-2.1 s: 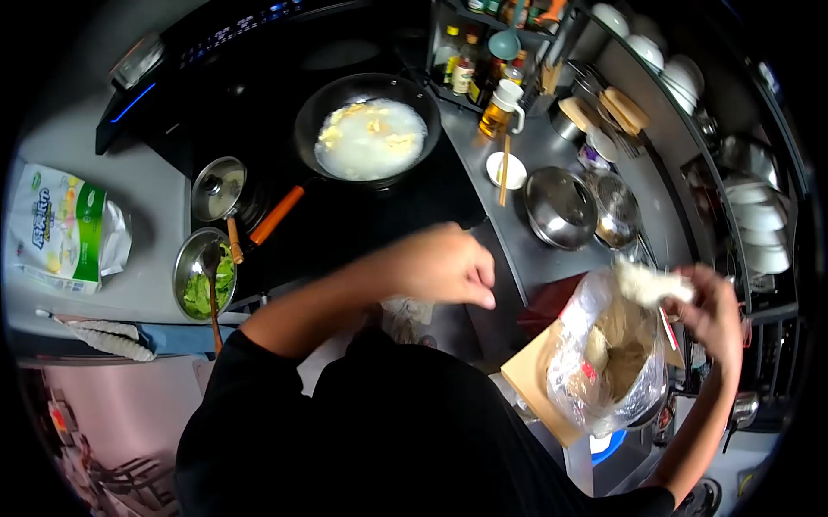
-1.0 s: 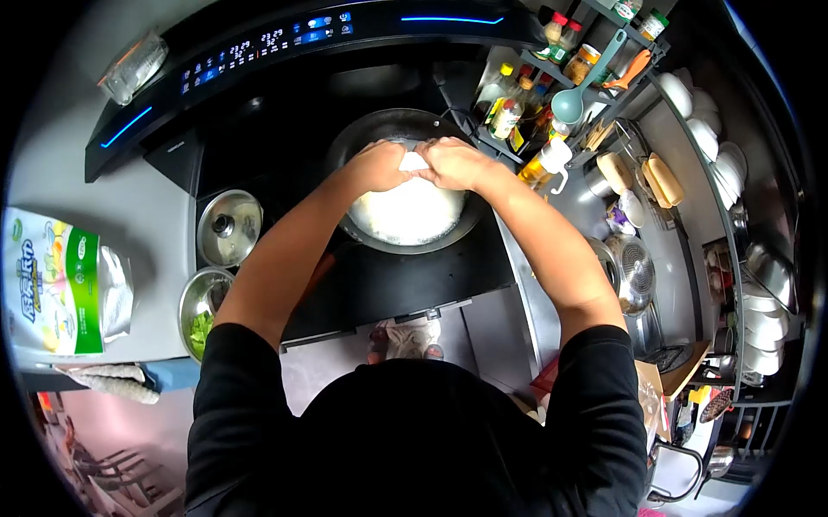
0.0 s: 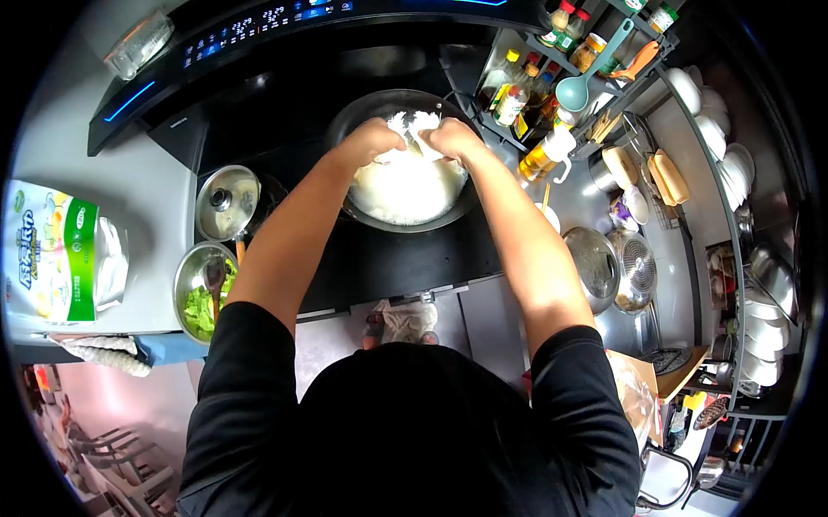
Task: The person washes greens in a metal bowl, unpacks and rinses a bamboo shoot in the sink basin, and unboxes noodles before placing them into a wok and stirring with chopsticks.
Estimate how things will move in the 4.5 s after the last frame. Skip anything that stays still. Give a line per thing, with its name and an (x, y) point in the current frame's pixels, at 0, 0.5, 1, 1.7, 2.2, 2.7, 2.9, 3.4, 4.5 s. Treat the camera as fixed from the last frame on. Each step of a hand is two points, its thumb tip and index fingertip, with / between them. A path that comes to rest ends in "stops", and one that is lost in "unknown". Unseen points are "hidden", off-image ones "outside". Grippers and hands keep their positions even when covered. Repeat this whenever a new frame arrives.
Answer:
bundle of dried white noodles: (413, 131) (418, 131) (419, 126) (407, 135) (406, 132) (383, 129) (378, 131) (385, 132) (373, 136)
pair of wooden chopsticks: (546, 198) (546, 198) (546, 198) (546, 198) (546, 198) (546, 198) (546, 198) hidden (534, 212)
left hand: (406, 148)/(393, 137) (408, 147)/(388, 129) (409, 134)/(401, 130) (407, 125)/(399, 133) (409, 121)/(401, 127) (386, 124)/(371, 124) (380, 128)/(369, 126) (390, 132)/(380, 128) (375, 140)/(372, 133)
right hand: (419, 134)/(435, 143) (425, 137)/(437, 137) (427, 134)/(432, 131) (394, 146)/(410, 138) (411, 133)/(414, 132) (401, 126)/(399, 125) (408, 138)/(410, 128) (429, 142)/(429, 117) (539, 248)/(527, 235)

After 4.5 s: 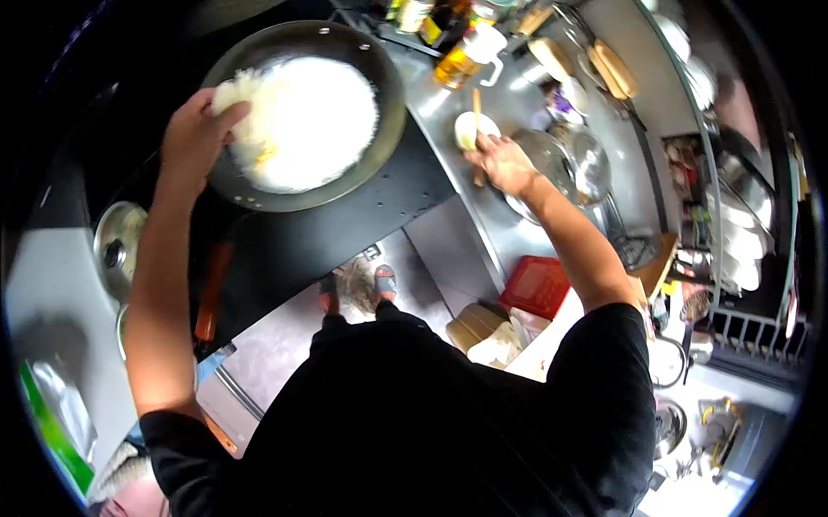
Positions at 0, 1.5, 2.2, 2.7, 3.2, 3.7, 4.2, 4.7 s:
bundle of dried white noodles: (242, 101) (245, 118) (243, 118) (242, 118) (242, 117) stops
pair of wooden chopsticks: (477, 133) (337, 126) (332, 118) (327, 104) (332, 97) (333, 97) (323, 100) (334, 88)
left hand: (245, 106)/(241, 98) (249, 125)/(236, 107) (247, 127)/(235, 111) (247, 125)/(234, 110) stops
right hand: (485, 167)/(468, 155) (350, 155)/(361, 138) (351, 130)/(361, 129) (349, 119)/(359, 117) (359, 102)/(368, 111) (362, 110)/(370, 113) (345, 113)/(358, 115) (374, 92)/(382, 105)

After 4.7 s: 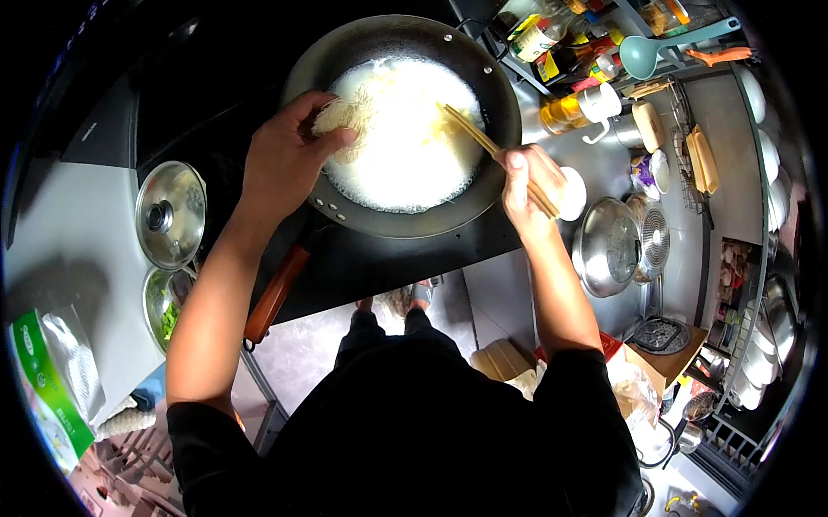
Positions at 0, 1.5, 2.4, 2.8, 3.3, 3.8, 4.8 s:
bundle of dried white noodles: (345, 120) (397, 153) (379, 102) (398, 98) (386, 97) (370, 126) (366, 144)
pair of wooden chopsticks: (499, 158) hidden (689, 471) (497, 138) (459, 84) (482, 106) (520, 159)
left hand: (353, 134)/(336, 109) (456, 125)/(447, 101) (372, 100)/(377, 83) (402, 107)/(402, 90) (367, 108)/(342, 93) (351, 132)/(345, 107) (341, 110)/(326, 77)
right hand: (509, 147)/(511, 161) (566, 474)/(560, 472) (684, 477)/(702, 445) (382, 161)/(442, 99) (412, 120)/(423, 91) (445, 143)/(452, 117) (558, 128)/(524, 115)

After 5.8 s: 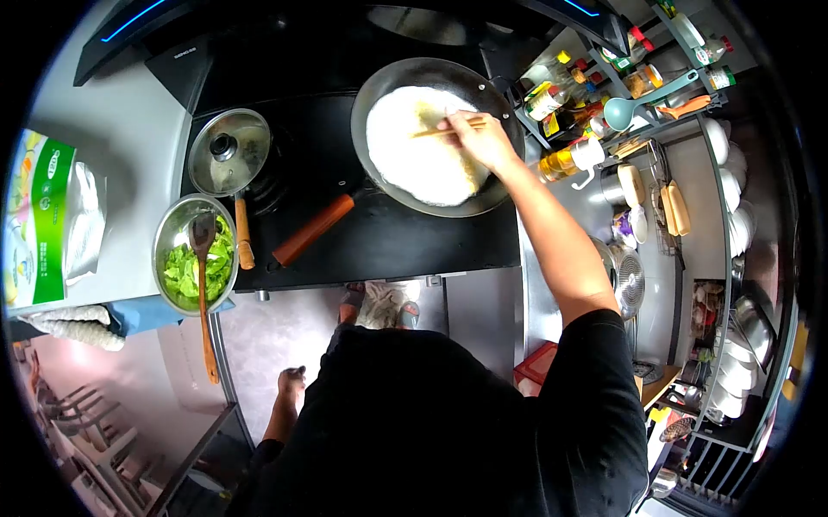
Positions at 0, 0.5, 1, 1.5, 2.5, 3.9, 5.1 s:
pair of wooden chopsticks: (450, 129) (485, 130) (517, 138) (473, 132) (517, 141) (522, 132) (513, 142)
left hand: (305, 365)/(304, 375) (330, 265)/(320, 252) (338, 234)/(329, 222) (316, 365)/(309, 365) (311, 371)/(310, 372) stops
right hand: (450, 108)/(445, 129) (487, 106)/(481, 132) (527, 106)/(517, 133) (470, 117)/(470, 131) (517, 118)/(515, 138) (521, 108)/(519, 131) (512, 116)/(509, 142)

